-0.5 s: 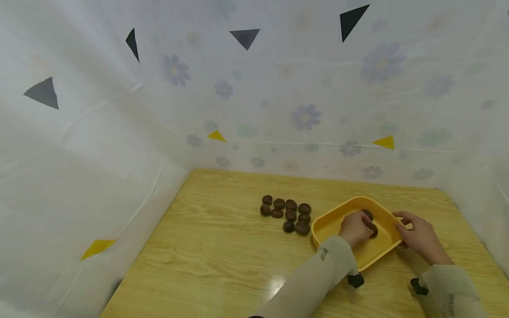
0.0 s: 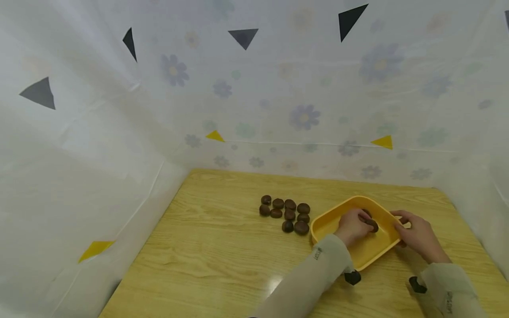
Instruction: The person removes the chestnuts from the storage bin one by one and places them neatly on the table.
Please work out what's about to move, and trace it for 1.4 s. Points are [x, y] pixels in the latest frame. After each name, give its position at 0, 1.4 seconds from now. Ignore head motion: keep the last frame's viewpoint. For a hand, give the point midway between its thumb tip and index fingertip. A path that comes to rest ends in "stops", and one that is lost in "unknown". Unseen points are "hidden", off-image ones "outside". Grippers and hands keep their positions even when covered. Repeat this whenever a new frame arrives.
brown chestnut: [372, 226] [332, 209]
left hand: [374, 226] [334, 208]

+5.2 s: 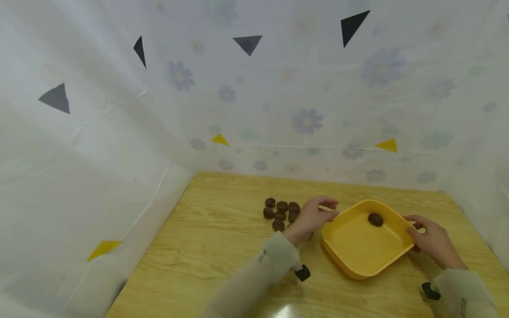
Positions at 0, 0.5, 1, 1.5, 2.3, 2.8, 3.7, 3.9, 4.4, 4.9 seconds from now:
brown chestnut: [375, 219] [375, 219] [378, 227] [381, 230] [386, 235] [386, 235] [388, 231] [391, 228] [396, 222] [390, 217]
left hand: [342, 208] [379, 211] [380, 219] unknown

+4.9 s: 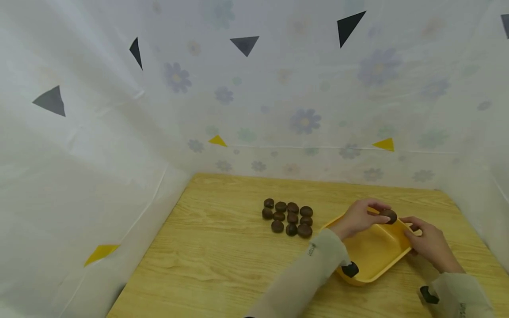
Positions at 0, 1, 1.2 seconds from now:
brown chestnut: [389, 216] [354, 212] [347, 212]
left hand: [392, 215] [357, 210] [351, 210]

